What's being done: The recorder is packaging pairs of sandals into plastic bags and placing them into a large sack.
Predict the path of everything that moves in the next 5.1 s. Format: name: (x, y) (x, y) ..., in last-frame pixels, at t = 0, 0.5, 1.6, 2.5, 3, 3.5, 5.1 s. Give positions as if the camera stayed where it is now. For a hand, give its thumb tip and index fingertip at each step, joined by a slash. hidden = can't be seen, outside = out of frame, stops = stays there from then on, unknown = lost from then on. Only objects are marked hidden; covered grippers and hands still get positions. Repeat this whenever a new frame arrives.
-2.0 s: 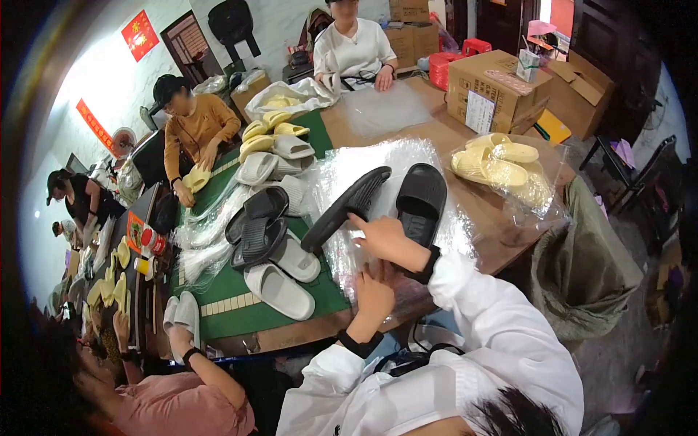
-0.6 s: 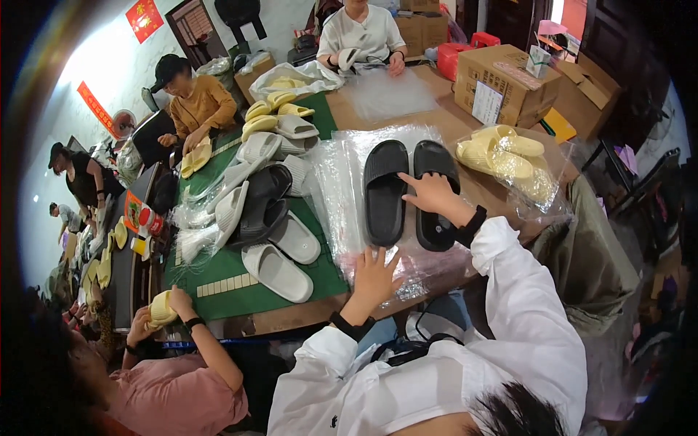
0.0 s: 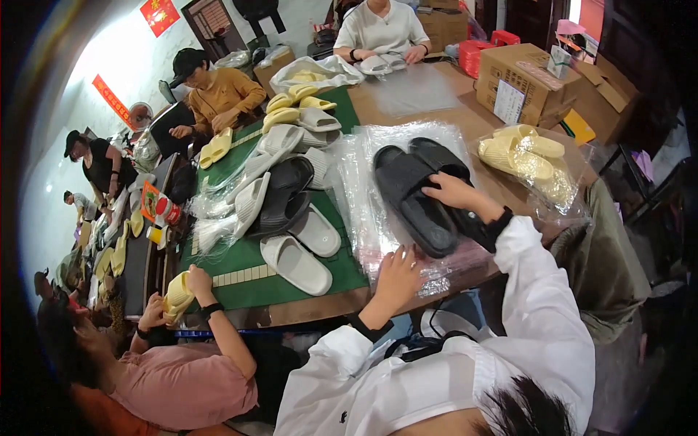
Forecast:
pair of black sandals: (428, 194) (463, 285) (479, 283) (464, 256) (456, 247) (434, 185) (434, 172)
clear plastic bag: (414, 207) (413, 192) (416, 189) (411, 195) (419, 194) (431, 192) (432, 181)
left hand: (422, 277)/(419, 259) (404, 255)/(401, 243) (394, 237)/(394, 224) (395, 222)/(394, 201) (434, 237)/(441, 211) (459, 261)/(471, 235) (421, 233)/(421, 230)
right hand: (427, 192)/(429, 178) (496, 303)/(473, 288) (513, 298)/(489, 286) (470, 272)/(475, 263) (448, 268)/(455, 257) (425, 199)/(433, 187) (426, 272)/(414, 271)

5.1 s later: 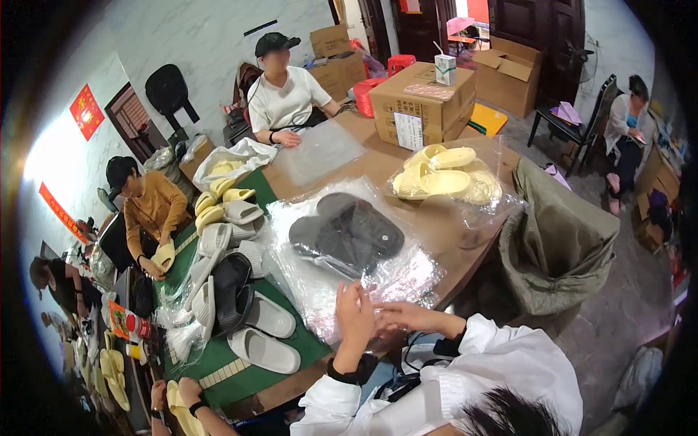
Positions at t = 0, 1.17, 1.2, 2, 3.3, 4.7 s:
pair of black sandals: (347, 234) (392, 163) stops
pair of light gray sandals: (204, 289) (204, 289) (204, 289) (192, 263) (333, 248) (400, 325)
clear plastic bag: (349, 242) (409, 165) stops
left hand: (359, 289)/(359, 286) (313, 293)/(294, 284) (293, 290)/(272, 282) (201, 265)/(202, 265) (358, 308)/(356, 295) (339, 287)/(338, 286)
right hand: (378, 321)/(368, 323) (367, 288)/(355, 269) (365, 297)/(351, 279) (361, 309)/(349, 293) (335, 231)/(339, 229) (442, 325)/(411, 317)

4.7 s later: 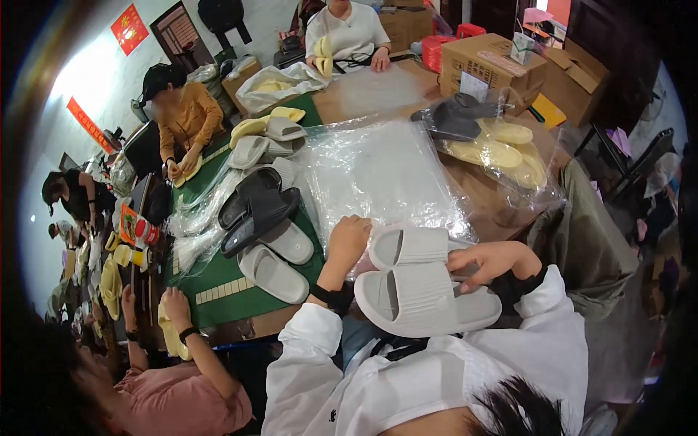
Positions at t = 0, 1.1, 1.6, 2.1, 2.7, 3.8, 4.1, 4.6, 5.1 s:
pair of light gray sandals: (423, 281) (422, 278) (429, 243) (438, 229) (413, 210) (388, 204) (386, 203) (385, 197) (382, 190)
clear plastic bag: (384, 191) (381, 191) (382, 205) (378, 203) (394, 200) (390, 201) (388, 203) (387, 200) (384, 195)
left hand: (369, 225)/(368, 224) (372, 234)/(368, 211) (367, 233)/(362, 199) (381, 246)/(394, 209) (376, 253)/(371, 213) (364, 255)/(348, 227) (365, 256)/(350, 227) (368, 261)/(353, 228) (369, 260)/(356, 227)
right hand: (465, 293)/(437, 276) (458, 285)/(437, 273) (439, 246)/(434, 235) (437, 239)/(438, 230) (404, 218)/(412, 198) (430, 244)/(429, 226) (409, 254)/(418, 254) (395, 264)/(395, 255) (382, 259)/(382, 246)

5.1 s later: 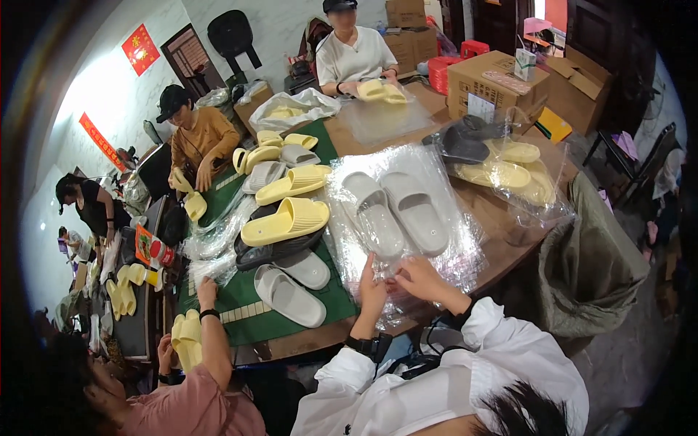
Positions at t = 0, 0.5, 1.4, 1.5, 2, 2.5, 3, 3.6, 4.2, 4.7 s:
pair of light gray sandals: (396, 215) (391, 211) (407, 223) (413, 231) (462, 145) (482, 142) (477, 135) stops
pair of yellow sandals: (288, 204) (288, 204) (288, 204) (288, 204) (288, 204) (288, 204) (288, 204) (288, 204) (297, 226) (291, 210)
clear plastic bag: (398, 220) (394, 219) (409, 227) (416, 231) (457, 152) (483, 147) (479, 137) stops
left hand: (385, 283)/(371, 252) (385, 285)/(371, 254) (423, 284)/(423, 259) (437, 291)/(440, 268) (401, 284)/(408, 273) (404, 286)/(410, 275) (407, 286)/(413, 273) (356, 244)/(349, 226) (325, 236)/(312, 230) (340, 198)/(325, 194)
right hand: (397, 282)/(397, 270) (424, 260)/(430, 257) (437, 250)/(415, 257) (438, 242)/(425, 245) (476, 174)/(481, 150) (492, 158)/(486, 156) (507, 155)/(517, 153) (411, 276)/(400, 259) (412, 279)/(400, 263) (416, 275)/(405, 260)

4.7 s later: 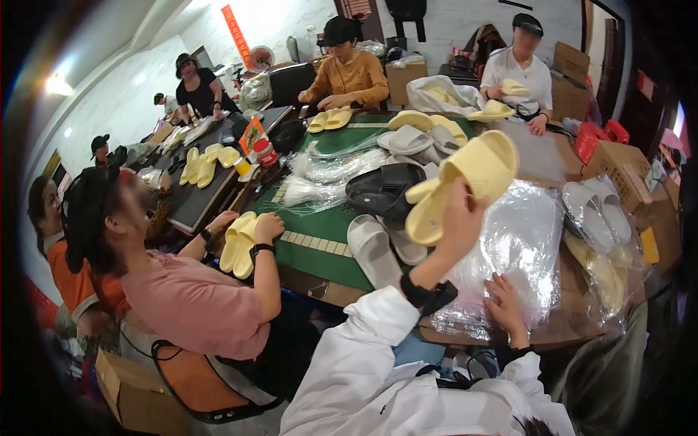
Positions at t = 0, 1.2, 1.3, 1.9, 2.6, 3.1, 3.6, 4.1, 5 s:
pair of yellow sandals: (460, 185) (485, 254) (486, 255) (480, 243) (483, 242) (490, 252) (505, 263) (504, 257) (510, 253)
left hand: (486, 199)/(475, 188) (460, 309)/(469, 292) (451, 308)/(464, 287) (459, 333)/(468, 313) (448, 267)/(449, 253) (449, 294)/(452, 289) (452, 291)/(454, 284) (464, 291)/(470, 276) (469, 309)/(478, 296)
right hand: (487, 302)/(487, 284) (510, 286)/(528, 272) (512, 285)/(532, 273) (492, 274)/(520, 259) (485, 239)/(477, 221) (495, 241)/(494, 239) (507, 256)/(498, 246) (494, 253)/(503, 241) (523, 248)/(521, 237)

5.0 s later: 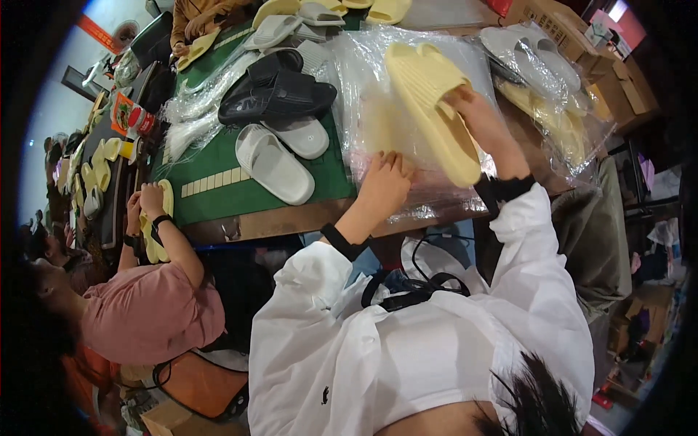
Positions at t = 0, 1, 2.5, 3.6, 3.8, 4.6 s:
pair of yellow sandals: (434, 107) (485, 208) (442, 91) (431, 89) (434, 92) (529, 163)
pair of black sandals: (275, 89) (275, 89) (275, 89) (276, 98) (283, 94) outside
clear plastic bag: (409, 120) (420, 98) (441, 102) (419, 87) (426, 93) (569, 170)
left hand: (407, 186)/(412, 168) (405, 164)/(407, 151) (453, 189)/(477, 172) (279, 82)/(257, 86) (282, 79)/(269, 81) (437, 12)/outside
right hand: (449, 99)/(444, 87) (530, 235)/(503, 209) (436, 103)/(443, 90) (475, 151)/(470, 133) (469, 161)/(470, 138) (622, 189)/(605, 147)

